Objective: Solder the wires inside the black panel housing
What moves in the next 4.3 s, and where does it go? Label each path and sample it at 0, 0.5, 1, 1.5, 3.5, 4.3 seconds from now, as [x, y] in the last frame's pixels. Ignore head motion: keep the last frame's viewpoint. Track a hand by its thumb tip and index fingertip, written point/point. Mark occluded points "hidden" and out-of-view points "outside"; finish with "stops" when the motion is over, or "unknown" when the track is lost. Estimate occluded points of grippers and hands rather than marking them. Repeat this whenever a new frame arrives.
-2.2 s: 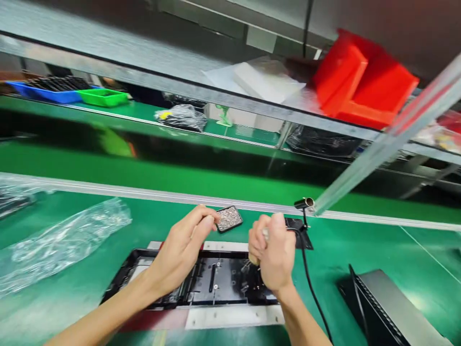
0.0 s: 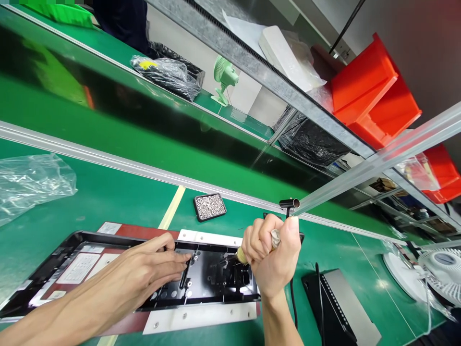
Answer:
right hand: [290, 205]/[270, 251] [296, 209]/[271, 252] [297, 209]/[272, 253] [297, 211]/[272, 253] [299, 213]/[270, 256] [298, 215]/[268, 257]

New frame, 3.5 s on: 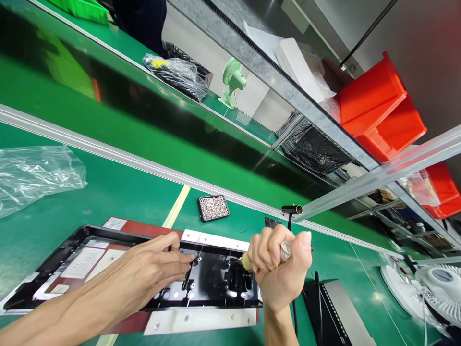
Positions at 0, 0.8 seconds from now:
left hand: [185, 267]/[181, 276] [179, 263]/[168, 265]

